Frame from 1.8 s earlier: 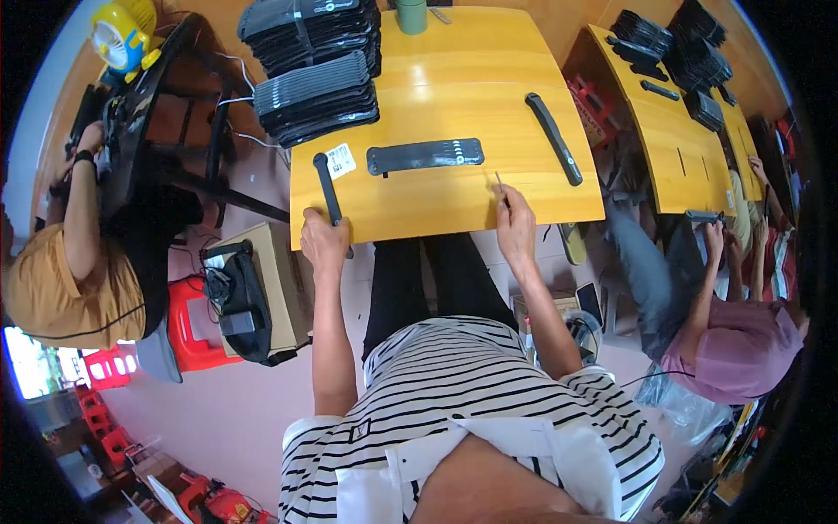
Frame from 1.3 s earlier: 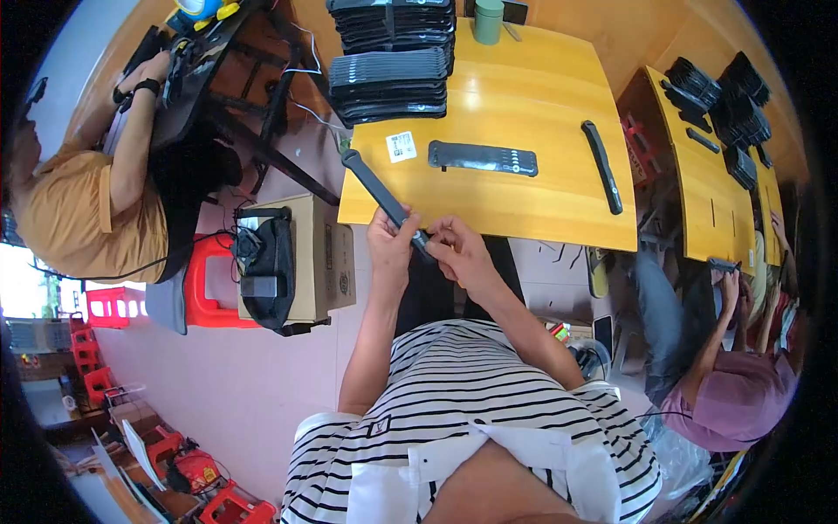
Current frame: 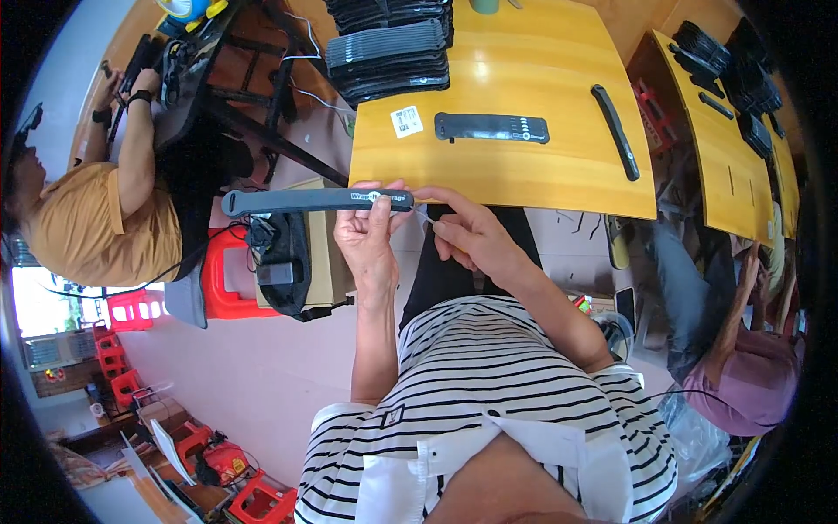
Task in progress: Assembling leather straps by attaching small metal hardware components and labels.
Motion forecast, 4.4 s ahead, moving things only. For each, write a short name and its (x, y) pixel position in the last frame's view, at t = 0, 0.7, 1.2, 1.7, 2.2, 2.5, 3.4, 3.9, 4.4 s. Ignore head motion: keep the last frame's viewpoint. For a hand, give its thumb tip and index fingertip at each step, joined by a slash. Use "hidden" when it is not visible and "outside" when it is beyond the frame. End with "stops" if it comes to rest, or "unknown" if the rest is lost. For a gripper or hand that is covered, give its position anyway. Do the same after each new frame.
bundle of black straps: (321, 199) (341, 253) (339, 243) (337, 222) (336, 193) (363, 175) (406, 195) (418, 186) (475, 228)
orange-handled awl: (433, 224) (451, 251) (456, 253) (452, 248) (447, 224) (458, 228) (457, 231) (466, 243) (486, 261)
left hand: (382, 197)/(374, 182) (414, 213)/(398, 198) (410, 209)/(397, 198) (403, 207)/(397, 195) (407, 198)/(406, 191) (398, 194)/(409, 191) (431, 224)/(438, 234) (422, 222)/(427, 244) (452, 263)/(445, 287)
right hand: (437, 227)/(418, 195) (441, 232)/(422, 201) (444, 230)/(425, 202) (445, 229)/(431, 202) (448, 228)/(436, 194) (461, 230)/(432, 207) (457, 234)/(431, 214) (457, 240)/(436, 220) (462, 275)/(475, 274)

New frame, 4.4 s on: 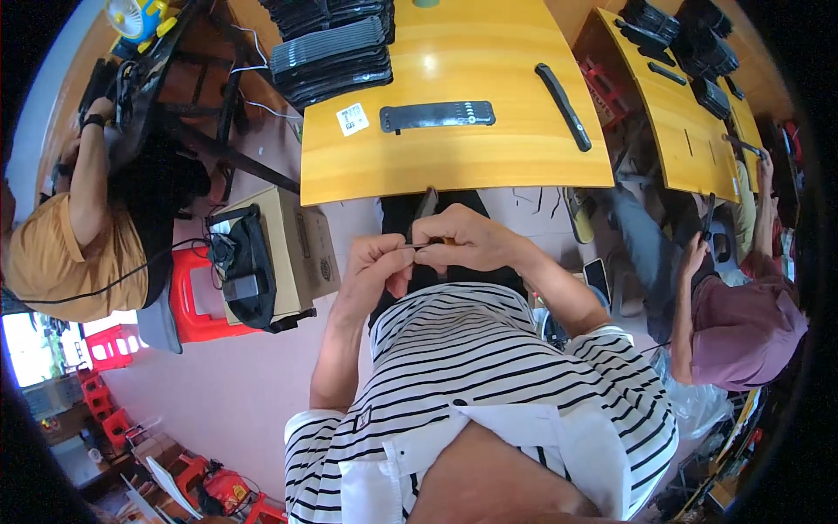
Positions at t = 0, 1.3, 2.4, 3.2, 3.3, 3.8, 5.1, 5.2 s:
bundle of black straps: (426, 210) (468, 200) (332, 160) stops
orange-handled awl: (441, 242) (573, 110) (598, 119) (527, 211) (534, 204) (513, 125) stops
black strap with white logo: hidden (537, 119) (520, 112) (438, 202) (444, 192) (443, 134) stops
left hand: (408, 249)/(404, 274) (419, 246)/(415, 279) (351, 214)/(372, 230) (422, 188)/(432, 181) (408, 185)/(414, 176) (385, 135)/(385, 135) stops
right hand: (418, 259)/(432, 257) (579, 72)/(584, 82) (587, 101)/(576, 93) (502, 196)/(497, 201) (508, 191)/(509, 197) (496, 127)/(498, 136) (495, 122)/(501, 129) (495, 123)/(501, 130)

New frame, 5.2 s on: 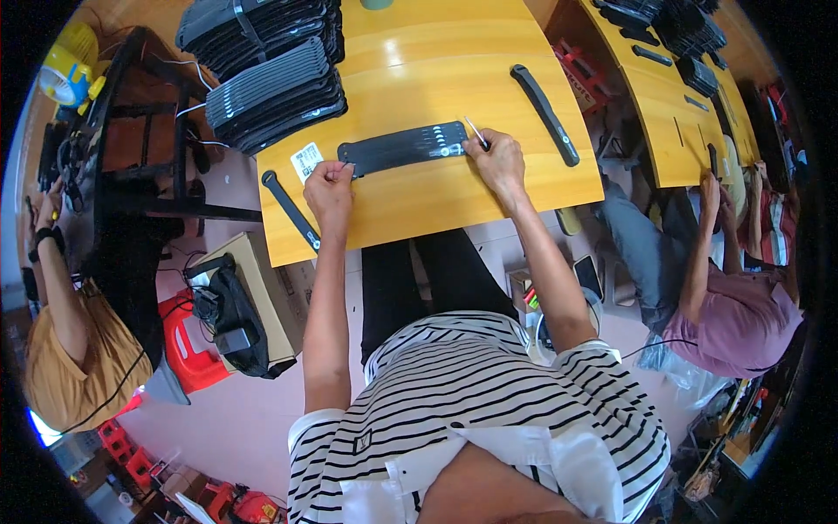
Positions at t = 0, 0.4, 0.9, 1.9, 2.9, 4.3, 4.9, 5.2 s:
bundle of black straps: (291, 210) (291, 210) (291, 210) (291, 210) (291, 210) (297, 211) (322, 280) (285, 275)
orange-handled awl: (482, 139) (480, 140) (480, 139) (479, 140) (482, 135) (341, 257) (395, 301) (392, 274)
left hand: (349, 165)/(345, 170) (348, 166)/(344, 170) (348, 163)/(344, 168) (347, 165)/(341, 169) (341, 164)/(330, 165) (296, 293)/(308, 288) (329, 278)/(345, 268) (306, 273)/(319, 262)
right hand: (467, 143)/(475, 148) (467, 141)/(475, 148) (468, 141)/(476, 147) (468, 142)/(476, 147) (471, 138)/(479, 141) (342, 260)/(326, 237) (376, 296)/(354, 276) (395, 279)/(373, 258)

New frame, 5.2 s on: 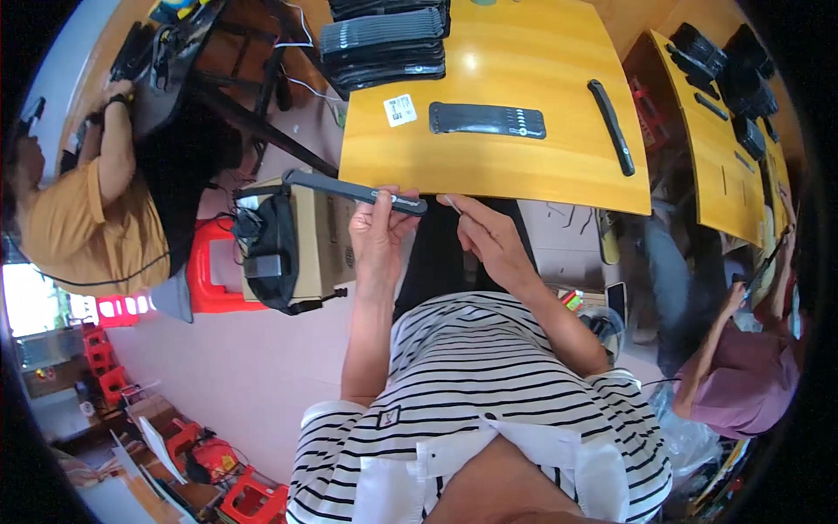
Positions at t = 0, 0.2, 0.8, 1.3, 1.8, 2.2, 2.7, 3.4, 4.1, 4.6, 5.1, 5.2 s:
bundle of black straps: (356, 193) (349, 192) (327, 196) (322, 201) (321, 214) (342, 242) (359, 249) (382, 238) (361, 204) (359, 189) (380, 169) (381, 169)
orange-handled awl: (461, 214) (439, 227) (431, 228) (432, 231) (444, 243) (450, 247) (440, 228) (442, 198) (460, 194) (463, 200) (496, 222) (500, 223)
left hand: (380, 193)/(394, 188) (379, 192)/(388, 186) (385, 200)/(380, 185) (390, 201)/(381, 184) (393, 201)/(382, 185) (409, 205)/(398, 189) (417, 194)/(407, 184) (425, 180)/(424, 168) (425, 176)/(429, 170) (436, 187)/(433, 173) (436, 196)/(439, 184) (433, 196)/(437, 185)
right hand: (464, 218)/(447, 196) (445, 229)/(427, 197) (431, 232)/(410, 196) (428, 232)/(410, 193) (431, 229)/(412, 190) (436, 226)/(420, 191) (438, 218)/(426, 183) (447, 200)/(448, 165) (458, 188)/(444, 165) (462, 194)/(447, 181) (480, 210)/(460, 204) (480, 213)/(459, 208)

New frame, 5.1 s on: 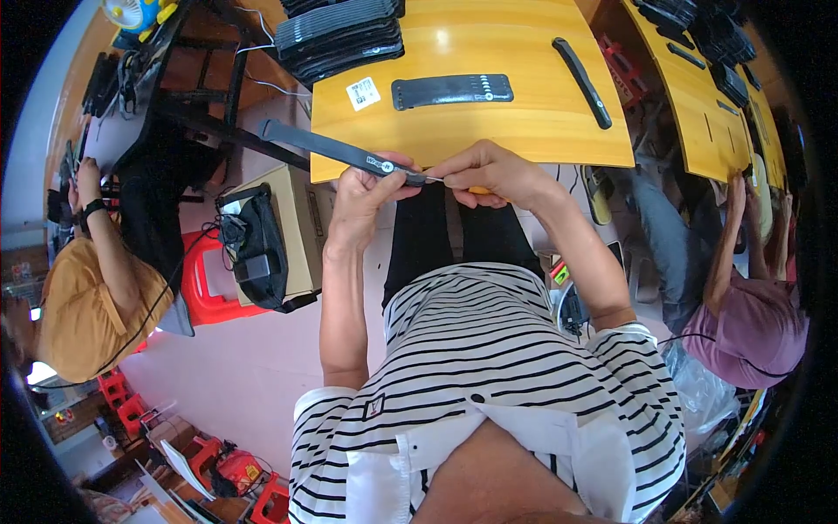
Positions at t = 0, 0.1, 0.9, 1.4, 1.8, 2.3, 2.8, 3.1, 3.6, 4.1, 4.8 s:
bundle of black straps: (343, 152) (345, 152) (364, 146) (393, 139) (407, 140) (459, 153) (462, 219) (482, 196) (349, 190) (348, 140) (349, 133)
orange-handled awl: (469, 189) (472, 189) (446, 191) (442, 184) (455, 191) (481, 200) (503, 182) (540, 169) (682, 98) (646, 81) (518, 186)
black strap with white logo: hidden hidden hidden hidden hidden hidden (482, 187) (515, 144) (671, 68) (584, 64) (467, 164)
left hand: (402, 171)/(405, 159) (399, 171)/(403, 160) (404, 172)/(413, 166) (424, 183)/(423, 197) (413, 187)/(418, 203) (441, 200)/(440, 222) (471, 196)/(475, 208) (482, 201)/(482, 221) (362, 226)/(373, 231) (369, 155)/(355, 152) (458, 143)/(481, 149)
right hand: (450, 179)/(429, 176) (449, 182)/(428, 180) (445, 194)/(416, 182) (445, 186)/(422, 171) (442, 195)/(425, 182) (467, 183)/(478, 197) (488, 167)/(499, 181) (551, 110)/(557, 124) (693, 64)/(695, 79) (636, 76)/(635, 78) (528, 178)/(513, 163)

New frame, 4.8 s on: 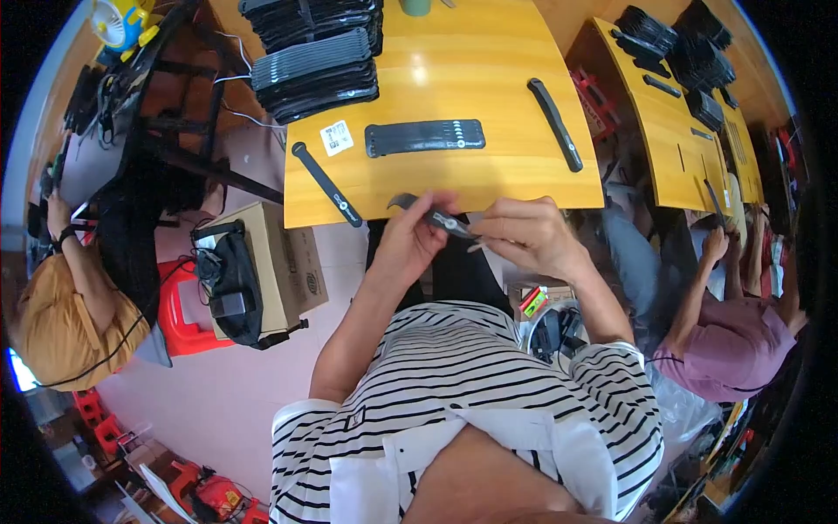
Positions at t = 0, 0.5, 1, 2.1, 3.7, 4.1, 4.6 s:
orange-handled awl: (487, 242) (517, 221) (508, 155) (504, 148) (499, 147) stops
black strap with white logo: (439, 219) (423, 200) (428, 157) stops
left hand: (430, 197)/(452, 202) (404, 187)/(422, 183) (367, 153)/(365, 152) (372, 149)/(370, 152) stops
right hand: (497, 233)/(483, 220) (495, 206)/(493, 214) (486, 158)/(489, 165) (485, 150)/(489, 158) (484, 147)/(488, 155) stops

